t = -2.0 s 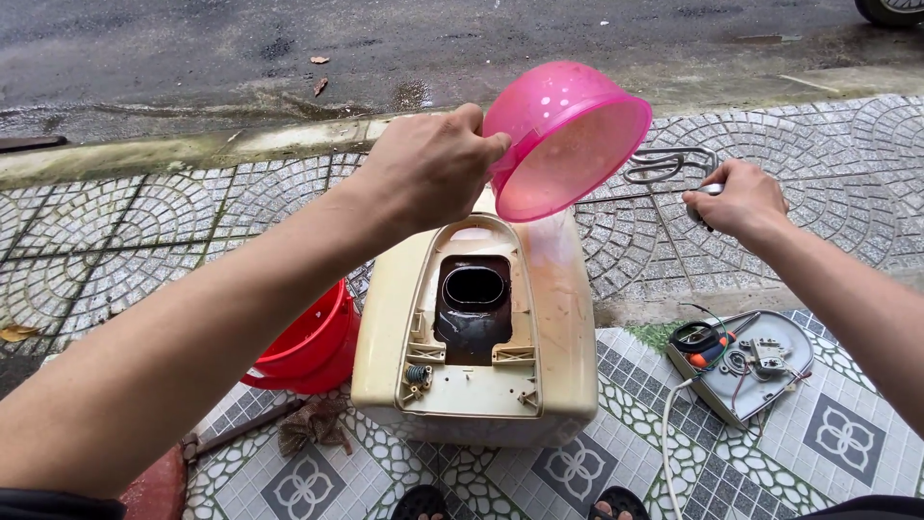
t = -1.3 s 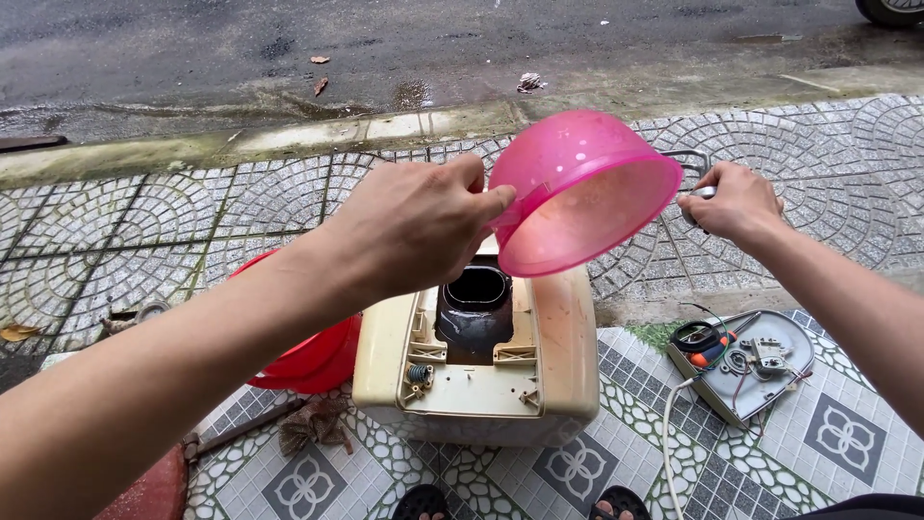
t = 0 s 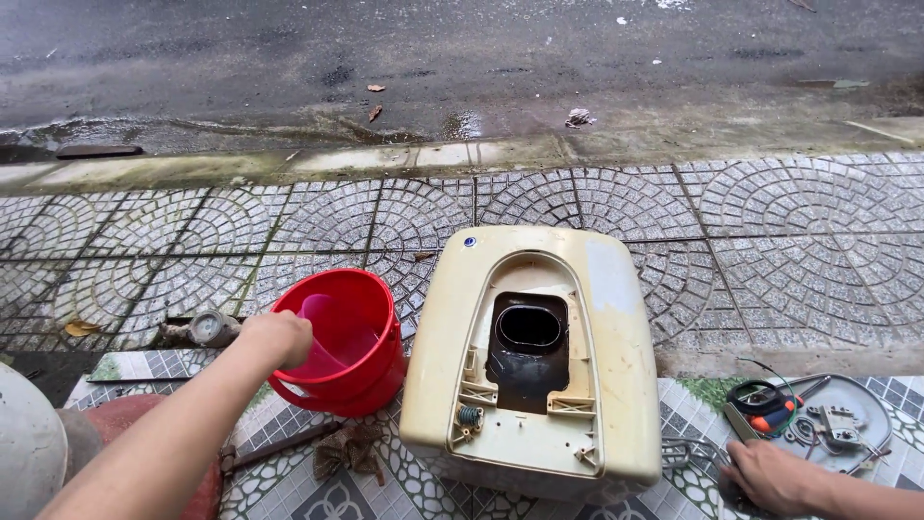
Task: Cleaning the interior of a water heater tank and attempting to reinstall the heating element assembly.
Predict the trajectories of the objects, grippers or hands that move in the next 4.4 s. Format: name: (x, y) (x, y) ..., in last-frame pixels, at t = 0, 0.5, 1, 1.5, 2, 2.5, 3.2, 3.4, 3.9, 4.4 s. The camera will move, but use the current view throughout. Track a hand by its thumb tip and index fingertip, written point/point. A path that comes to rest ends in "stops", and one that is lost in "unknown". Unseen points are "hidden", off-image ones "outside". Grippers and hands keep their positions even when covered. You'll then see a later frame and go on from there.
pink plastic water scoop: (332, 335) (325, 334) (314, 341) stops
cream water heater tank: (530, 358) (530, 358) (525, 360) (524, 360) (545, 346) (545, 307) (540, 268) (539, 251) (526, 215) (512, 204)
left hand: (291, 346)/(295, 346) (326, 377)/(346, 355) (420, 480)/(400, 349) (430, 476)/(404, 352) (458, 414)/(427, 309) (473, 284)/(433, 236) (466, 217)/(429, 201) (464, 196)/(428, 181) (453, 168)/(420, 158) (448, 176)/(433, 161)
right hand: (716, 467)/(737, 470) outside/(713, 501) unknown

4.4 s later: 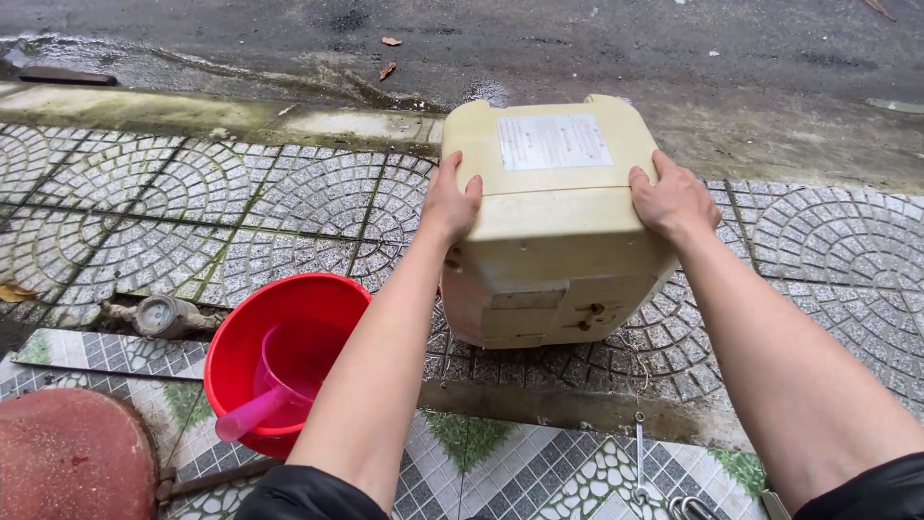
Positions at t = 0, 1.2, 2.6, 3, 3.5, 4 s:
cream water heater tank: (552, 224) (539, 185) (533, 120) (529, 119) (534, 111) (530, 109)
left hand: (477, 180)/(459, 156) (477, 96)/(429, 90) (511, 116)/(454, 75) (504, 98)/(449, 68) (508, 83)/(462, 57) (500, 73)/(460, 54)
right hand: (635, 171)/(657, 154) (633, 107)/(660, 111) (586, 109)/(633, 77) (579, 94)/(623, 69) (588, 82)/(628, 66) (588, 69)/(619, 62)

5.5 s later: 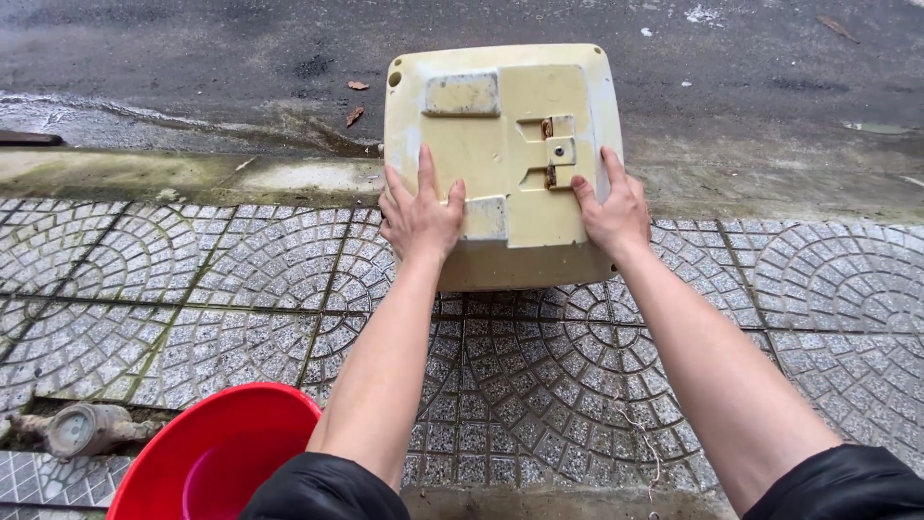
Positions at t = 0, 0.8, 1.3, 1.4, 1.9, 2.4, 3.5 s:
cream water heater tank: (501, 166) (525, 267) (521, 270) (518, 269) (532, 337) outside (535, 502)
left hand: (460, 179)/(424, 146) (490, 399)/(444, 358) (512, 261)/(478, 225) (518, 257)/(480, 216) (514, 484)/(484, 405) (532, 519)/(477, 424) (494, 462)/(412, 385)
right hand: (576, 170)/(607, 148) (592, 369)/(667, 311) (590, 258)/(620, 216) (588, 254)/(609, 217) (611, 483)/(651, 403) outside/(677, 433) (626, 469)/(680, 410)

